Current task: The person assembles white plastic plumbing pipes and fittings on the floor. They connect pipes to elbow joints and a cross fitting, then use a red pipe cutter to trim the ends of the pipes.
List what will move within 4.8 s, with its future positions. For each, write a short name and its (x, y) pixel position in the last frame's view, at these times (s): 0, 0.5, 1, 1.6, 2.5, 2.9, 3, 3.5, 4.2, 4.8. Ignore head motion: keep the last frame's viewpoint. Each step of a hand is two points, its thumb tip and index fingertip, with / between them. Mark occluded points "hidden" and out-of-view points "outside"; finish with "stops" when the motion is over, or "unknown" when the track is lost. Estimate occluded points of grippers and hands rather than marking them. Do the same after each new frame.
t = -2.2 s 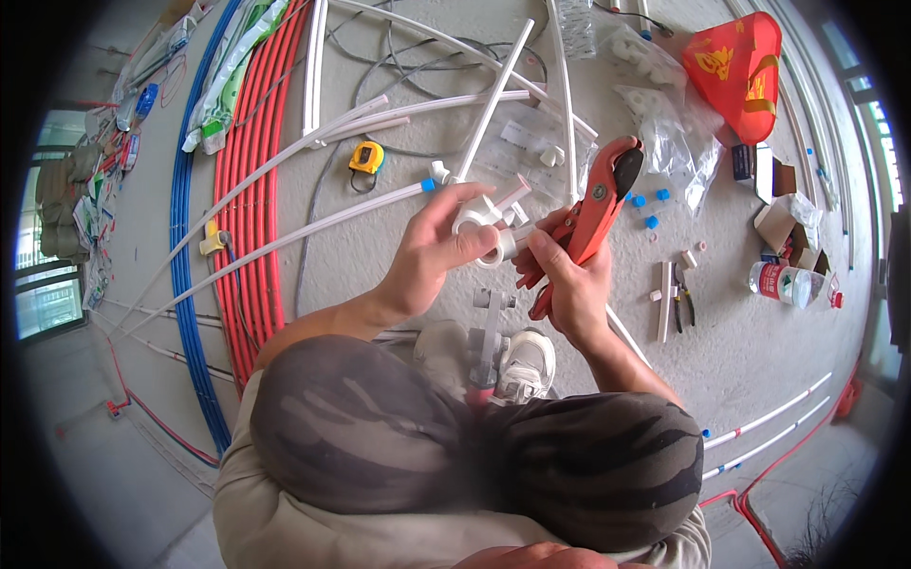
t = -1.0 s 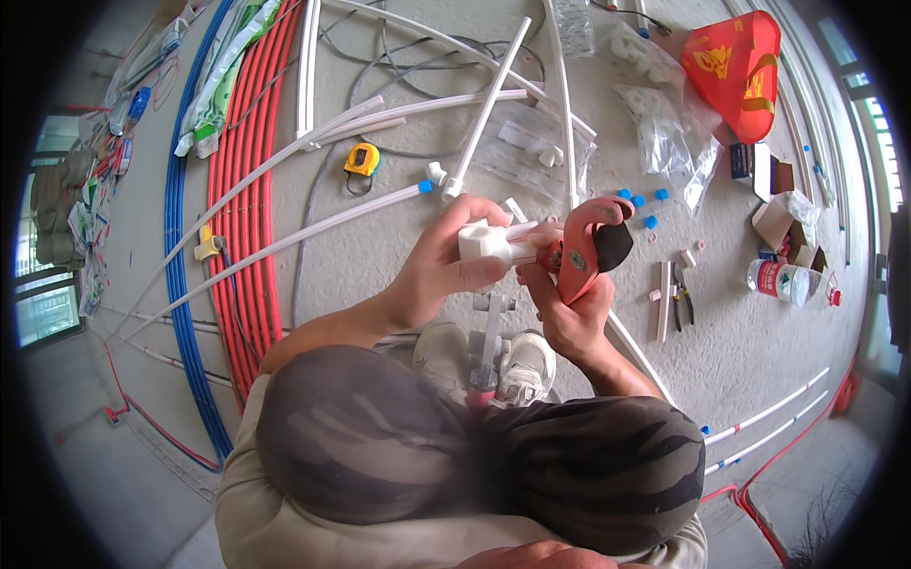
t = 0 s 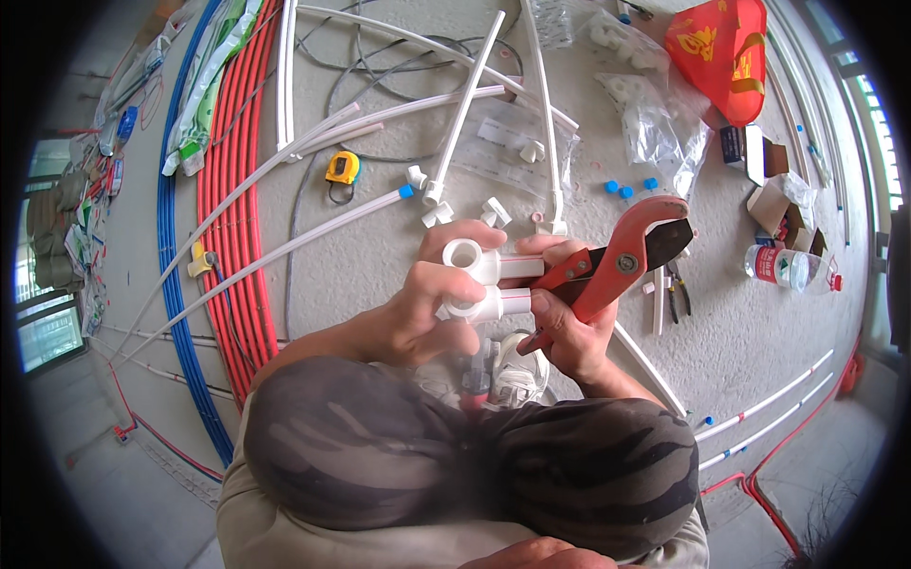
red pipe cutter: (621, 262) (624, 265) (621, 266) (597, 251) (518, 229) stops
white elbow fitting with short pipe stub: (481, 263) (480, 269) (476, 271) (477, 249) (478, 160) (477, 162) (478, 165) (476, 171) stops
white elbow fitting with short pipe stub: (484, 303) (484, 310) (483, 310) (480, 280) (471, 180) (471, 181) (472, 184) (473, 190) stops
left hand: (475, 354)/(475, 289) (475, 360)/(477, 296) (477, 361)/(476, 293) (478, 297)/(469, 250) (462, 137)/(464, 153) (463, 139)/(464, 155) (463, 140)/(463, 156) (467, 147)/(470, 160) (467, 153)/(464, 166) (467, 152)/(473, 167)
right hand: (529, 301)/(546, 254) (534, 306)/(544, 258) (532, 306)/(539, 252) (525, 277)/(530, 240) (487, 250)/(499, 230) (485, 246)/(499, 234) (485, 246)/(500, 235) (487, 247)/(503, 239) (487, 250)/(504, 248) (485, 248)/(502, 248)

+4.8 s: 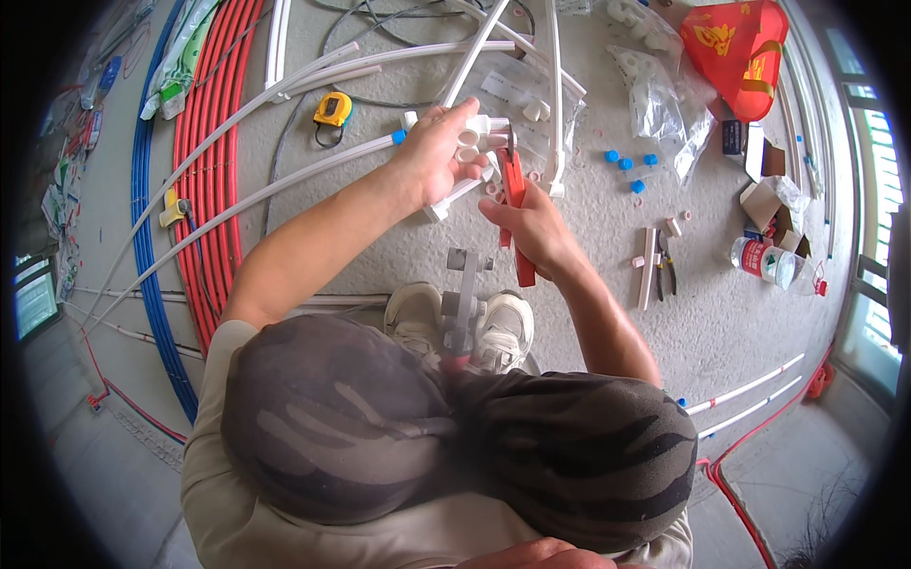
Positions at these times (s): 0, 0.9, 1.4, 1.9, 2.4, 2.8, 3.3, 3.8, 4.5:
red pipe cutter: (514, 185) (517, 189) (526, 215) (532, 222) (523, 211) (522, 212) (518, 217) (523, 216) (583, 215)
white elbow fitting with short pipe stub: (481, 127) (478, 137) (370, 221) (366, 212) stops
white elbow fitting with short pipe stub: (475, 144) (473, 160) (487, 175) (495, 191) (507, 175) (506, 176) (516, 178) (522, 188) (407, 181)
left hand: (475, 99)/(478, 116) (460, 122)/(470, 135) (373, 219)/(373, 209) (446, 208)/(442, 169) (493, 191)/(505, 175) (497, 185)/(515, 173) (494, 180)/(512, 172) (495, 187)/(507, 182) (414, 204)/(405, 172)
right hand: (483, 201)/(499, 203) (485, 210)/(508, 201) (499, 236)/(514, 218) (510, 248)/(521, 229) (504, 245)/(513, 227) (501, 243)/(511, 225) (497, 231)/(507, 227) (491, 234)/(505, 237) (552, 233)/(558, 244)

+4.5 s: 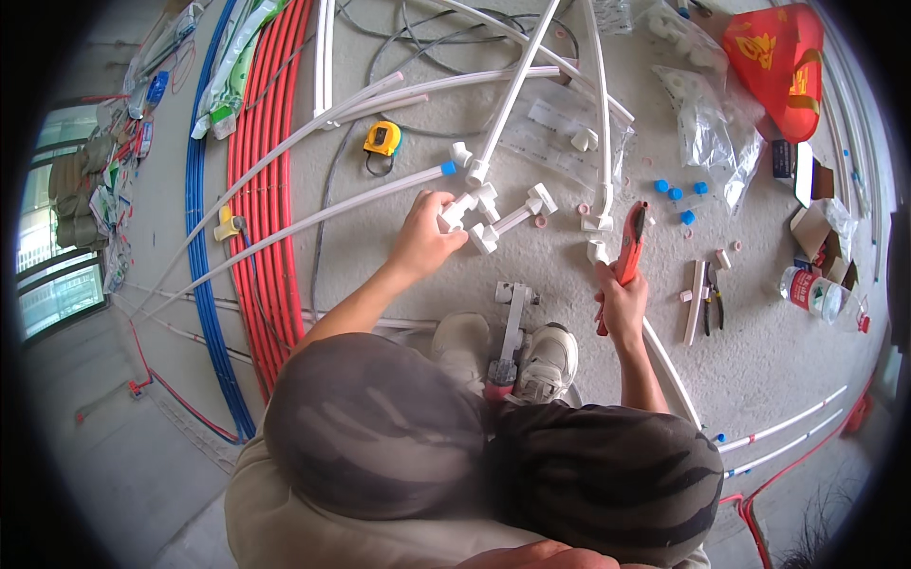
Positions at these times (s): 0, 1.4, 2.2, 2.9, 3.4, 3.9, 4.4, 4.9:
red pipe cutter: (631, 248) (650, 225) (648, 228) (645, 223) (646, 226) (613, 244) (566, 250) (554, 240)
white elbow fitting with short pipe stub: (455, 212) (508, 215) (513, 212) (518, 207) (518, 208) (504, 187) (504, 172) (515, 183)
short white pipe assembly with elbow fittings: (512, 219) (551, 222) (554, 222) (554, 221) (556, 222) (544, 201) (542, 186) (553, 196)
left hand: (462, 235)/(454, 202) (514, 252)/(520, 202) (520, 251)/(526, 199) (525, 243)/(530, 199) (524, 242)/(530, 200) (513, 219)/(517, 183) (516, 205)/(517, 171) (525, 214)/(527, 176)
right hand: (599, 266)/(604, 277) (606, 213)/(601, 224) (606, 216)/(599, 228) (604, 213)/(597, 227) (604, 215)/(599, 227) (575, 269)/(584, 266) (544, 285)/(558, 275) (526, 267)/(539, 265)

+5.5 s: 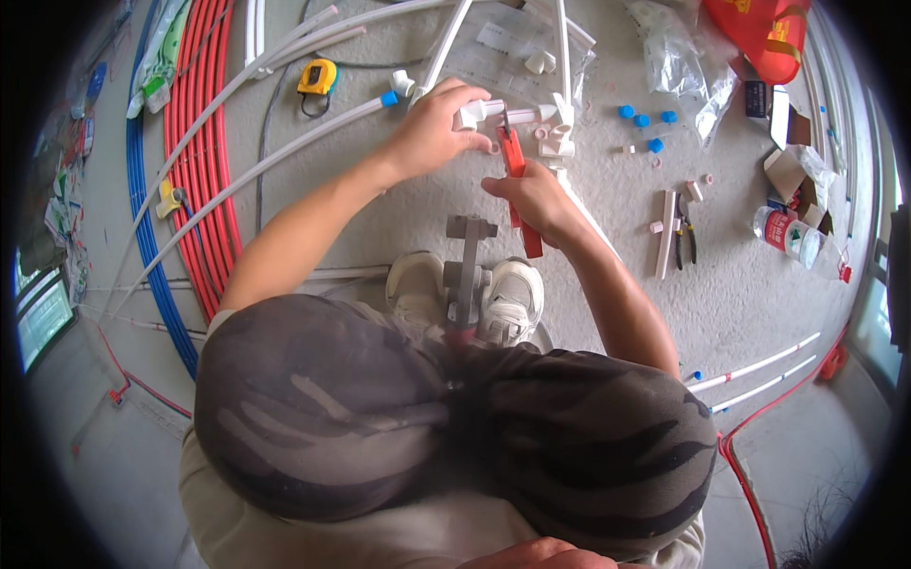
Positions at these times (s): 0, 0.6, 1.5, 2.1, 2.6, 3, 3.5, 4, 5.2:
red pipe cutter: (514, 159) (512, 159) (539, 183) (650, 152) (629, 150) (629, 143) (628, 142) (621, 144) (619, 148)
white elbow fitting with short pipe stub: (477, 111) (477, 113) (438, 66) (481, 111) (459, 100) (458, 100) (467, 108) (471, 104) (480, 91)
short white pipe assembly with elbow fittings: (518, 117) (515, 114) (482, 80) (535, 146) (505, 148) (507, 145) (512, 147) (514, 143) (516, 128)
left hand: (487, 144)/(487, 99) (486, 140)/(486, 100) (451, 102)/(455, 65) (496, 159)/(488, 86) (426, 92)/(464, 80) (423, 90)/(465, 84) (433, 96)/(472, 89) (437, 89)/(474, 84) (447, 70)/(481, 75)
right hand: (486, 183)/(505, 198) (485, 181)/(497, 193) (522, 207)/(543, 195) (618, 137)/(590, 136) (600, 139)/(561, 140) (598, 136)/(559, 136) (600, 135)/(564, 133) (596, 134)/(563, 135) (607, 118)/(580, 123)

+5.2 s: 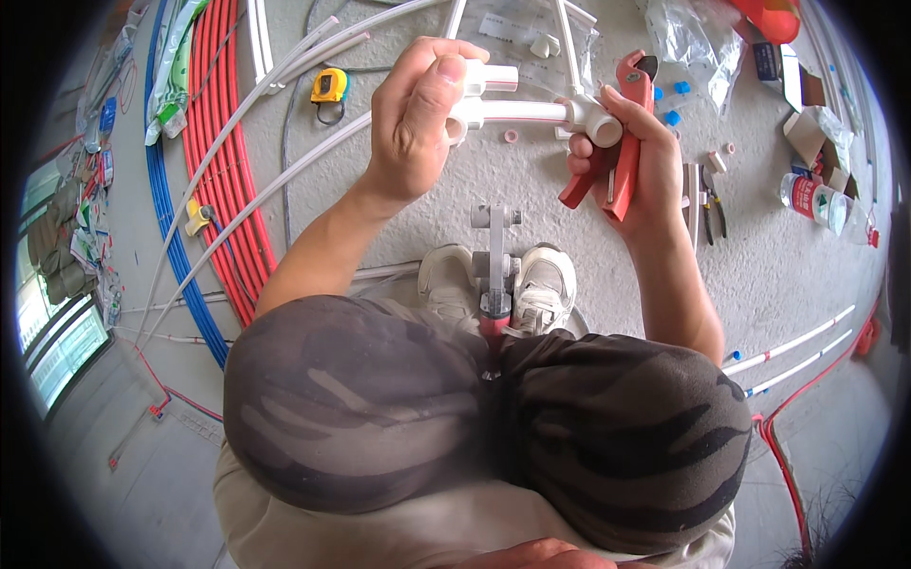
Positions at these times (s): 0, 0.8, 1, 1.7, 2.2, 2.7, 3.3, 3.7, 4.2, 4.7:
red pipe cutter: (631, 121) (547, 179) (520, 156) (511, 137) (510, 137) (515, 139) (540, 151) (542, 149) (540, 144) (549, 155)
white elbow fitting with short pipe stub: (481, 78) (445, 44) (449, 49) (447, 52) (441, 53) (445, 58) hidden hidden hidden hidden
short white pipe assembly with elbow fittings: (524, 111) (491, 58) (498, 64) (505, 68) (498, 63) (499, 63) (527, 104) (529, 98) (527, 89) (545, 99)
left hand: (445, 61)/(481, 63) (403, 38)/(438, 31) (410, 42)/(443, 34) (413, 57)/(438, 44) (413, 61)/(432, 40) (415, 67)/(431, 37) (498, 124)/(497, 100) (503, 123)/(510, 102) (502, 114)/(512, 95) (511, 129)/(515, 105)
right hand: (613, 92)/(588, 100) (510, 224)/(522, 194) (479, 196)/(494, 180) (465, 178)/(491, 183) (469, 183)/(489, 187) (478, 178)/(499, 171) (518, 182)/(525, 136) (521, 181)/(533, 157) (516, 176)/(531, 160) (523, 182)/(537, 175)

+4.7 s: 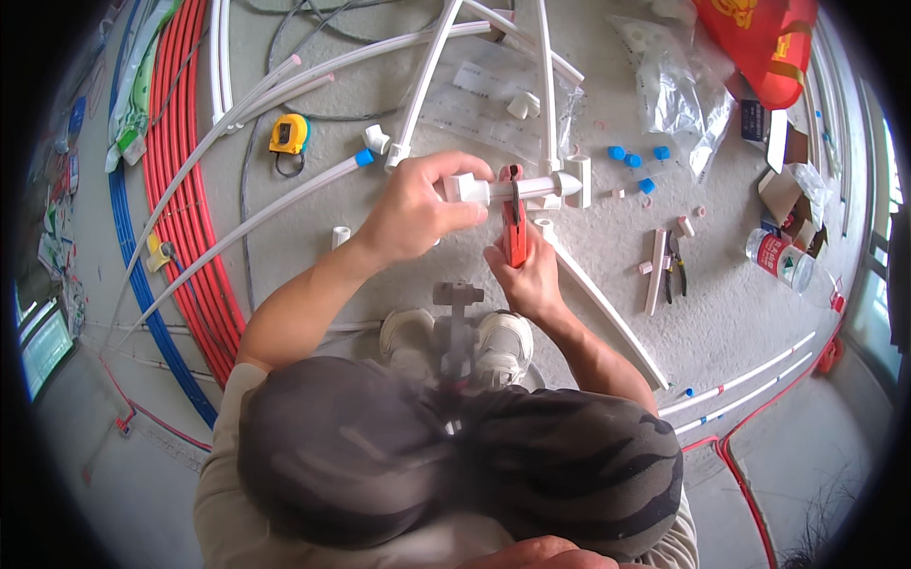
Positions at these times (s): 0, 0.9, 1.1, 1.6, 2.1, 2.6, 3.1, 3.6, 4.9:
red pipe cutter: (515, 225) (639, 175) (628, 116) (594, 92) (619, 164) (506, 212) (527, 209) (546, 216) (565, 232)
white elbow fitting with short pipe stub: hidden (349, 230) (324, 237) (302, 258) (281, 257) (401, 235) (409, 266) (423, 267) (434, 271)
short white pipe assembly with elbow fittings: (518, 188) (359, 185) (326, 188) (308, 229) (293, 240) (282, 280) stops
white elbow fitting with longer pipe stub: hidden (601, 118) (601, 118) (564, 156) (508, 217) (431, 302) (419, 302) (429, 299) (443, 303)
left hand: (479, 213)/(486, 183) (369, 188)/(366, 168) (338, 194)/(333, 179) (312, 230)/(304, 212) (286, 227)/(280, 214) (418, 253)/(423, 212) (395, 277)/(425, 225) (403, 285)/(427, 232) (410, 294)/(422, 240)
right hand: (487, 254)/(501, 244) (599, 202)/(610, 201) (625, 151)/(628, 133) (619, 123)/(617, 110) (585, 192)/(592, 177) (467, 312)/(479, 268) (452, 302)/(479, 260) (462, 296)/(486, 259) (468, 297)/(489, 265)

